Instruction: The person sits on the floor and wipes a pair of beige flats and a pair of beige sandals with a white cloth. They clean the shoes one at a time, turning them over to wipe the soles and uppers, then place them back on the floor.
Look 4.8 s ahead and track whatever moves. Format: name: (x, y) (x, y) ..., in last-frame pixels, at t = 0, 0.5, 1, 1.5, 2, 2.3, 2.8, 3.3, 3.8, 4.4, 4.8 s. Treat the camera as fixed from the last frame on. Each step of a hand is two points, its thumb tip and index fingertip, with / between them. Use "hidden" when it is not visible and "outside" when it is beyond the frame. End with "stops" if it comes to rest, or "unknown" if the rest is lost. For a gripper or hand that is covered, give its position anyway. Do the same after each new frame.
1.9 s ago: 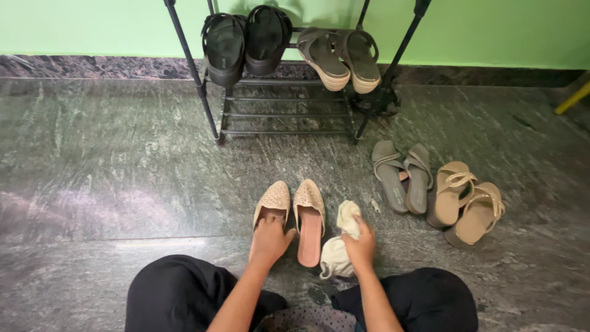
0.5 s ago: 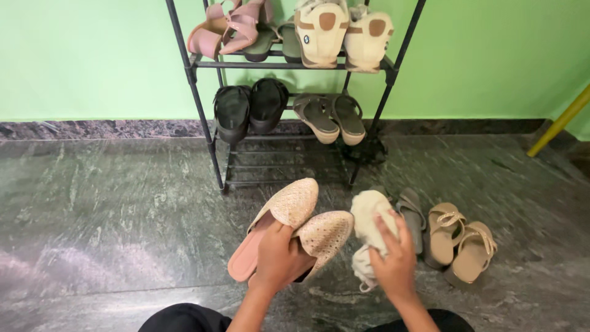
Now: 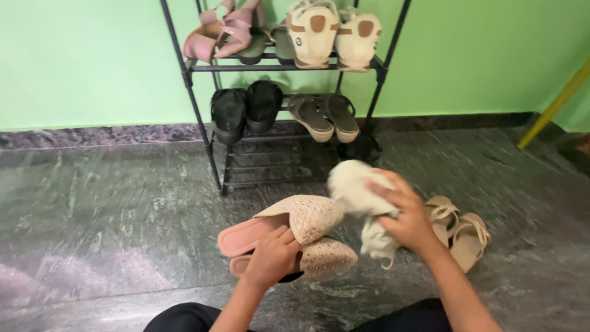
beige woven flat with pink insole: (281, 225) (297, 235) (239, 199) (248, 166) (252, 165) (240, 166) (241, 159) (292, 172) (321, 212) (299, 185) (263, 233)
beige woven flat with pink insole: (302, 260) (307, 278) (277, 224) (284, 172) (288, 170) (273, 168) (273, 163) (251, 184) (287, 218) (275, 206) (295, 232)
white cloth: (366, 203) (370, 204) (410, 248) (321, 259) (333, 203) (341, 275) (322, 250) (341, 275) (336, 163) (366, 245) (373, 266)
left hand: (296, 253)/(302, 246) (300, 274)/(301, 271) (255, 214)/(255, 203) (267, 173)/(266, 177) (271, 166)/(272, 168) (257, 167)/(257, 162) (256, 159)/(256, 154) (271, 173)/(272, 166) (311, 199)/(315, 190) (283, 190)/(285, 180) (279, 223)/(275, 229)
right hand: (381, 217)/(366, 188) (372, 207)/(355, 175) (393, 245)/(368, 222) (324, 263)/(320, 228) (347, 213)/(347, 174) (338, 271)/(327, 243) (333, 262)/(323, 236) (337, 263)/(320, 238) (347, 167)/(322, 138) (365, 234)/(361, 212) (370, 255)/(381, 232)

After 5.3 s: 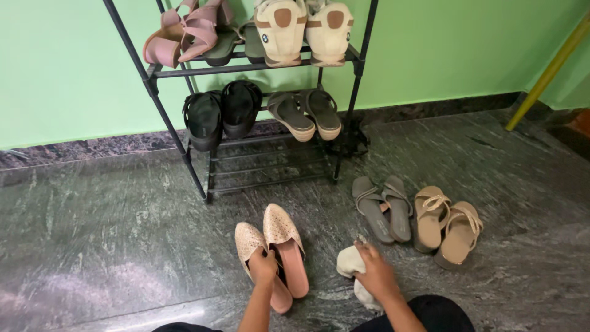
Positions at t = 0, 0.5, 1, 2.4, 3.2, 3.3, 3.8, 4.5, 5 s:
beige woven flat with pink insole: (258, 262) (255, 264) (262, 262) (229, 164) (221, 163) stops
beige woven flat with pink insole: (287, 249) (283, 250) (284, 241) (255, 168) (243, 160) stops
white cloth: (358, 274) (373, 270) stops
beige strappy sandal: (429, 218) (429, 218) (429, 218) (429, 218) (429, 218) (429, 218) (429, 218) (427, 193) (309, 224)
beige strappy sandal: (459, 234) (459, 234) (459, 234) (459, 234) (459, 234) (459, 234) (452, 215) (461, 201) (340, 222)
left hand: (271, 250)/(267, 252) (265, 245)/(262, 249) (194, 243)/(201, 235) (212, 245)/(215, 239) (200, 244)/(204, 238) (202, 246)/(206, 242) (213, 254)/(217, 248) (231, 264)/(237, 258) (228, 287)/(235, 279)
right hand: (355, 274)/(356, 241) (329, 272)/(328, 264) (275, 259)/(285, 246) (237, 156)/(241, 156) (353, 229)/(351, 222) (390, 227)/(388, 223) (439, 207)/(448, 212) (439, 192)/(445, 190) (321, 218)/(331, 222)

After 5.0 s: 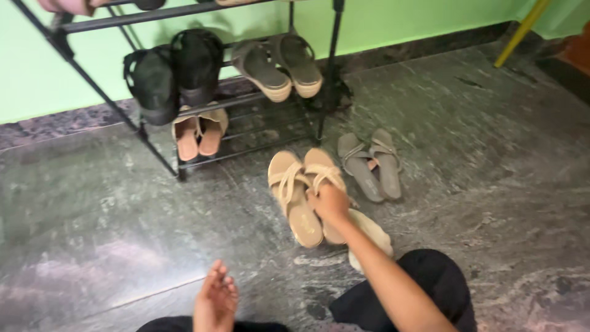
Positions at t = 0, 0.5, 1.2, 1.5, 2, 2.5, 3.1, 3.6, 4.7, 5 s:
white cloth: (372, 240) (372, 240) (327, 234) (333, 252) (323, 248) (360, 231) (383, 212) (333, 249) (334, 250) (336, 244)
beige strappy sandal: (294, 198) (277, 223) (272, 218) (273, 217) (276, 220) (272, 216) (276, 218) (265, 214) stops
beige strappy sandal: (327, 194) (309, 218) (307, 210) (308, 213) (309, 198) (308, 217) (311, 221) (283, 243) (279, 247) (279, 246)
left hand: (211, 275)/(218, 264) (211, 298)/(214, 286) (329, 260)/(296, 218) (326, 263)/(297, 220) (309, 255)/(302, 230) (300, 240)/(290, 221) (290, 221)/(288, 216) (277, 241)/(266, 218) (282, 247)/(267, 221) (281, 249)/(265, 221)
right hand: (307, 192)/(318, 194) (322, 215)/(327, 202) (331, 237)/(317, 214) (325, 248)/(310, 235) (308, 230)/(304, 219) (361, 218)/(353, 213) (411, 199)/(391, 191) (331, 250)/(319, 236) (328, 251)/(317, 236) (333, 245)/(323, 229)

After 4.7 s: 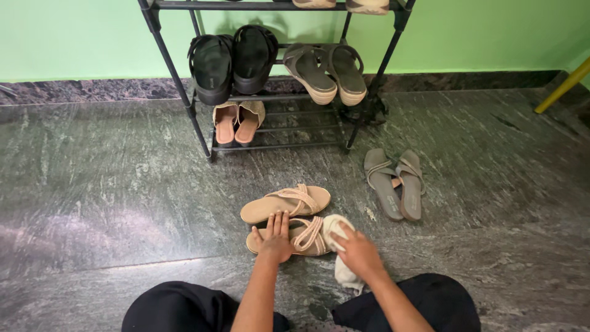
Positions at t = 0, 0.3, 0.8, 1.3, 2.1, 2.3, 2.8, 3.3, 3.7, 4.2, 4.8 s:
white cloth: (344, 252) (347, 246) (343, 248) (345, 242) (346, 246) (338, 250) (347, 253) (356, 244) (374, 235) (377, 235) (359, 242)
beige strappy sandal: (293, 237) (293, 236) (293, 237) (294, 236) (292, 237) (293, 239) (292, 237) (294, 236) (296, 239) (304, 241) (319, 229)
left hand: (295, 238)/(285, 212) (294, 240)/(284, 211) (294, 241)/(285, 212) (294, 238)/(285, 212) (294, 237)/(284, 212) (293, 240)/(284, 212) (291, 250)/(288, 213) (293, 250)/(285, 212) (288, 240)/(281, 212) (274, 261)/(275, 228) (324, 270)/(322, 270)
right hand: (339, 251)/(330, 235) (344, 245)/(338, 228) (339, 247)/(334, 229) (343, 246)/(336, 223) (343, 249)/(334, 232) (337, 258)/(327, 242) (329, 244)/(329, 225) (349, 233)/(356, 216) (390, 220)/(379, 213) (390, 219)/(381, 214) (359, 228)/(358, 216)

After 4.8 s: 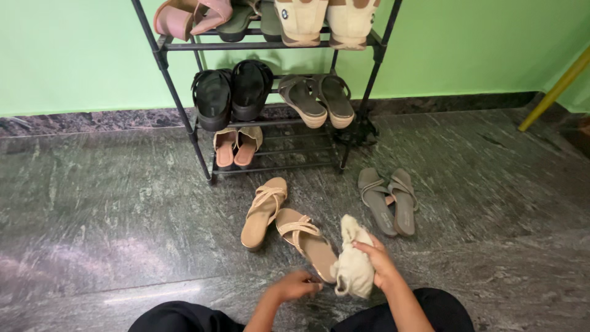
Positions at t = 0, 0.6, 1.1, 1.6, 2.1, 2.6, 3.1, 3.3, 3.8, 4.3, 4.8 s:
white cloth: (354, 259) (328, 271) (320, 261) (335, 264) (340, 270) (326, 271) (343, 255) (298, 297) (346, 268) (334, 278) (336, 271)
beige strappy sandal: (264, 212) (264, 212) (264, 212) (264, 212) (264, 212) (264, 212) (264, 212) (253, 207) (242, 229) (264, 227) (274, 234)
beige strappy sandal: (309, 243) (300, 237) (297, 232) (300, 234) (298, 234) (297, 234) (331, 192) stops
left hand: (320, 288)/(319, 289) (281, 245)/(283, 222) (293, 247)/(284, 233) (296, 247)/(281, 232) (297, 247)/(281, 234) (295, 245)/(278, 234) (275, 236)/(266, 223) (259, 258)/(253, 229) (271, 260)/(268, 240) (259, 245)/(265, 226) (265, 253)/(269, 243)
right hand: (353, 245)/(352, 233) (318, 262)/(310, 244) (306, 244)/(314, 231) (330, 260)/(320, 245) (335, 264)/(319, 252) (332, 272)/(316, 254) (348, 264)/(338, 243) (314, 306)/(297, 298) (345, 252)/(344, 230) (334, 271)/(323, 257) (338, 266)/(330, 247)

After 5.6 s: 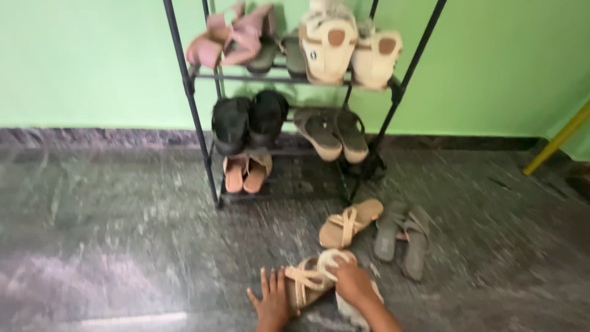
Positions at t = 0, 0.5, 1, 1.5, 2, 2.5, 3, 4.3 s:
white cloth: (343, 281) (317, 286) (323, 291) (334, 292) (379, 309) (329, 293) (326, 296) (355, 283)
beige strappy sandal: (312, 278) (294, 279) (291, 275) (296, 278) (296, 281) (292, 278) (292, 278) (298, 278)
left hand: (299, 314)/(281, 270) (295, 283)/(287, 261) (303, 280)/(276, 261) (300, 282)/(275, 262) (297, 280)/(271, 261) (297, 279)/(271, 263) stops
right hand: (340, 279)/(324, 267) (324, 295)/(318, 279) (324, 294)/(306, 279) (336, 285)/(316, 269) (361, 288)/(349, 273) (328, 292)/(309, 275) (329, 291)/(308, 274) (360, 288)/(348, 269)

